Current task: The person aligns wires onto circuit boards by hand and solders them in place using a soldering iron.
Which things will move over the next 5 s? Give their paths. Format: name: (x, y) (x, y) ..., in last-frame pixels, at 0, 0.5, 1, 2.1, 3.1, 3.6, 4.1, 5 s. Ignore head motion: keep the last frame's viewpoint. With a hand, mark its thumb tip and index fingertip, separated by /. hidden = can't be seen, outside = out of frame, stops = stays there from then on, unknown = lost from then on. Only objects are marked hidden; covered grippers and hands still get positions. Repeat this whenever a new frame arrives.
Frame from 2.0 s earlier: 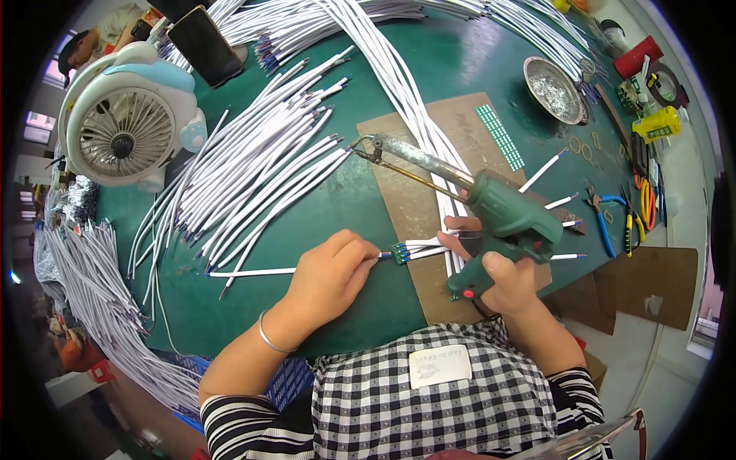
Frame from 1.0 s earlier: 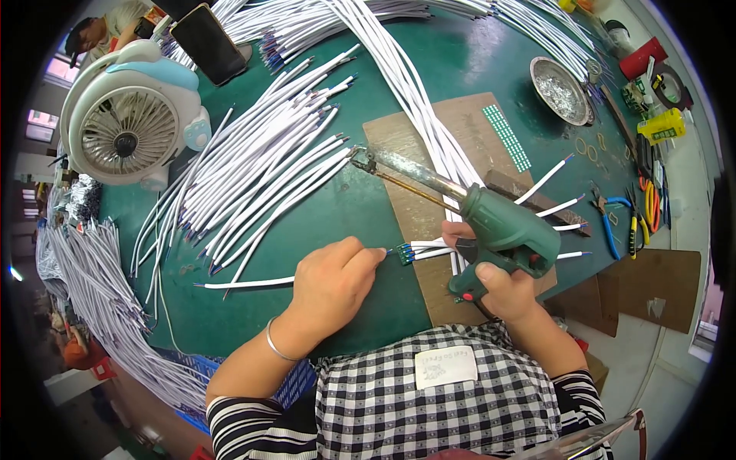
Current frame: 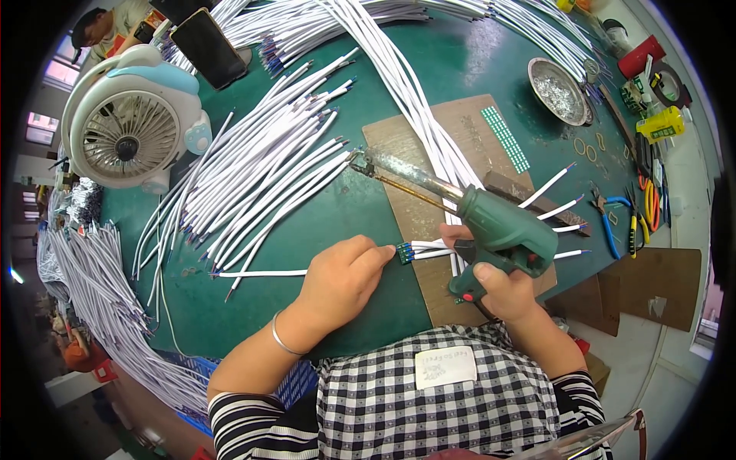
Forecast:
green soldering gun: (491, 220) (490, 219) (484, 218) (531, 285) (499, 312) (499, 312) (498, 312) (523, 212)
left hand: (374, 264)/(388, 253) (376, 269)/(391, 256) (380, 269)/(390, 251) (384, 255)/(392, 245) (389, 251)/(393, 243) unknown
right hand: (476, 269)/(469, 212) (475, 271)/(466, 212) (471, 266)/(465, 209) (502, 317)/(506, 265) (484, 336)/(497, 302) (482, 338)/(496, 303) (479, 339)/(495, 301) (508, 266)/(506, 202)

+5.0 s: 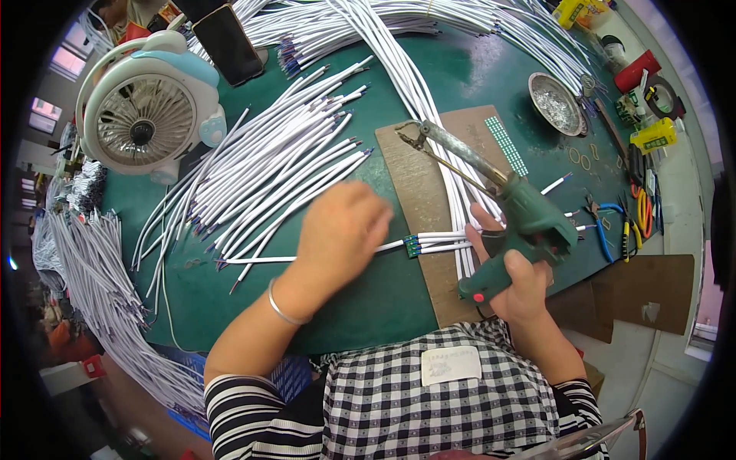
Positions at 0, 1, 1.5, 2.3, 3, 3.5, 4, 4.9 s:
green soldering gun: (523, 210) (512, 210) (511, 208) (508, 209) (519, 227) (508, 311) (505, 310) (497, 315)
short white wire: hidden (291, 296) (296, 280) (296, 242) (296, 231) (300, 230) stops
left hand: (381, 217)/(382, 209) (385, 269)/(390, 257) (376, 264)/(387, 252) (379, 251)/(392, 241) (382, 255)/(396, 246) (383, 257)/(397, 244) stops
right hand: (510, 258)/(507, 202) (495, 252)/(499, 196) (492, 252)/(496, 197) (488, 251)/(493, 199) (495, 270)/(501, 217) (494, 324)/(497, 316) (490, 324)/(491, 320) (485, 329)/(491, 310)

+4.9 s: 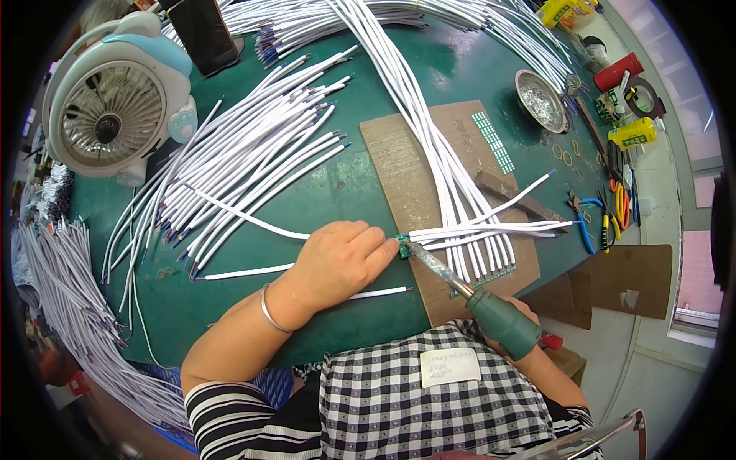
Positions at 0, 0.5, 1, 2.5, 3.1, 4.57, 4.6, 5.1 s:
green soldering gun: (488, 310) (487, 312) (486, 312) (485, 210) stops
short white wire: (357, 296) (357, 296) (357, 296) (293, 298) (291, 291) (295, 252) (295, 250) (291, 241)
left hand: (376, 258)/(389, 245) (375, 257)/(388, 244) (376, 258)/(389, 245) (369, 281)/(392, 263) (370, 277)/(391, 258) (377, 260)/(385, 248) (377, 259)/(385, 247) (373, 259)/(378, 251)
right hand: (477, 325)/(481, 306) (476, 327)/(489, 299) (478, 328)/(489, 301) (473, 253)/(468, 197) (468, 258)/(464, 201) (468, 256)/(461, 199) unknown

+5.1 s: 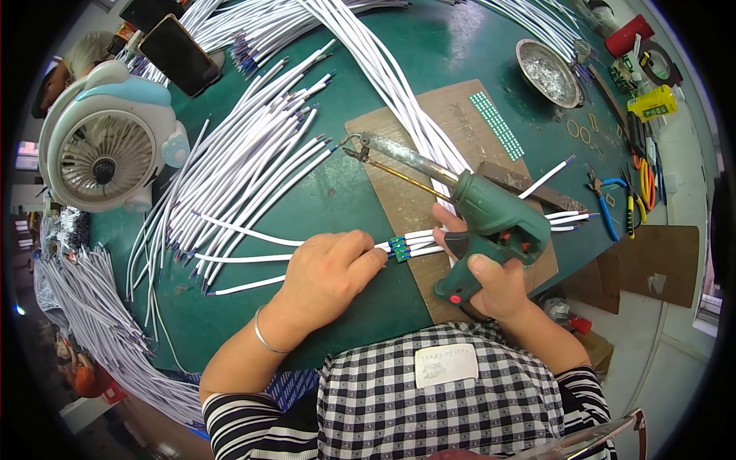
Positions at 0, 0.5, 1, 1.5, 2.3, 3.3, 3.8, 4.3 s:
green soldering gun: (485, 207) (485, 207) (482, 207) (483, 207) (511, 227) (504, 311) stops
right hand: (471, 260)/(466, 193) (467, 262)/(464, 195) (466, 261)/(463, 195) (466, 261)/(463, 194) (487, 282)/(479, 233) (494, 324)/(495, 311) (487, 329)/(495, 306) (487, 325)/(491, 307)

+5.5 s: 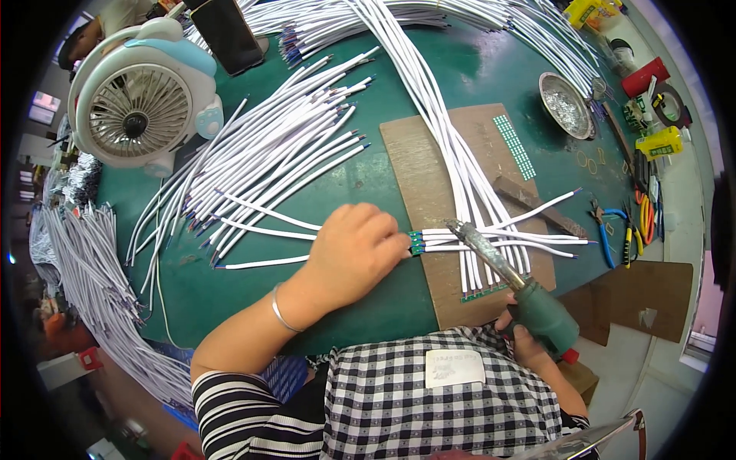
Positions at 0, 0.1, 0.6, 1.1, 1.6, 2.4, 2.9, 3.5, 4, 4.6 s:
green soldering gun: (532, 301) (537, 299) (530, 298) (534, 292) (479, 183) hidden hidden (483, 170) (484, 170) (516, 320)
short white wire: hidden hidden hidden (302, 280) (305, 273) (302, 272) (304, 270) (306, 269) (308, 268) (312, 268)
left hand: (390, 246)/(394, 239) (376, 215)/(376, 207) (374, 199)/(380, 186) (383, 281)/(404, 267) (387, 273)/(398, 259) (387, 271)/(392, 263) (392, 267)/(395, 259) (394, 264)/(398, 256) (395, 264)/(401, 254) (394, 271)/(408, 256)
right hand: (508, 326)/(505, 300) (513, 327)/(508, 292) (512, 326)/(507, 297) (516, 320)/(507, 290) (483, 226)/(461, 179) unknown

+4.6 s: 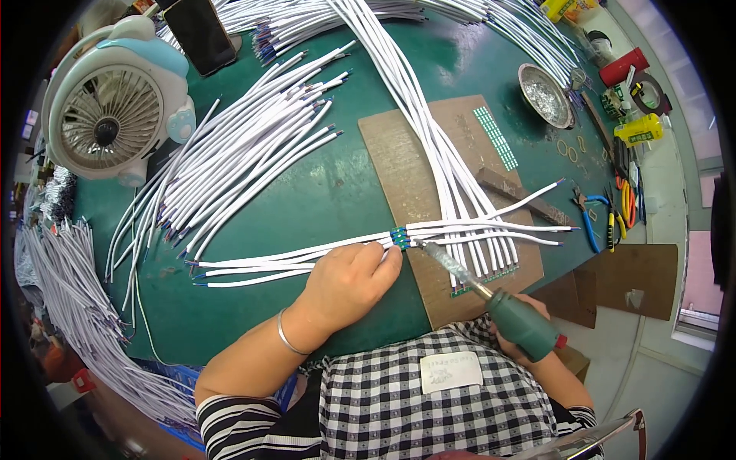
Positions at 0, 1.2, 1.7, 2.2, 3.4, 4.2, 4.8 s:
green soldering gun: (507, 310) (491, 313) (492, 315) (498, 315) (546, 234) (610, 207) hidden
small green circuit board with attached wires: (400, 238) (400, 238) (400, 238) (400, 238) (399, 219) (407, 246) (410, 249)
short white wire: (290, 267) (290, 267) (290, 267) (290, 267) (283, 265) (325, 326) hidden
short white wire: (294, 254) (294, 254) (294, 254) (294, 254) (290, 246) (308, 329) hidden
short white wire: (293, 260) (293, 260) (293, 260) (293, 260) (289, 255) (318, 328) hidden
short white wire: (296, 273) (295, 272) (295, 273) (295, 273) (284, 265) (333, 325) (328, 335)
left hand: (380, 270)/(393, 254) (383, 268)/(393, 254) (382, 268)/(392, 255) (381, 267)/(392, 254) (364, 244)/(395, 214) (378, 266)/(388, 249) (380, 261)/(396, 243)
right hand: (492, 323)/(496, 301) (480, 329)/(487, 305) (480, 328)/(490, 302) (483, 330)/(490, 306) (541, 265)/(527, 236) (595, 236)/(592, 190) unknown

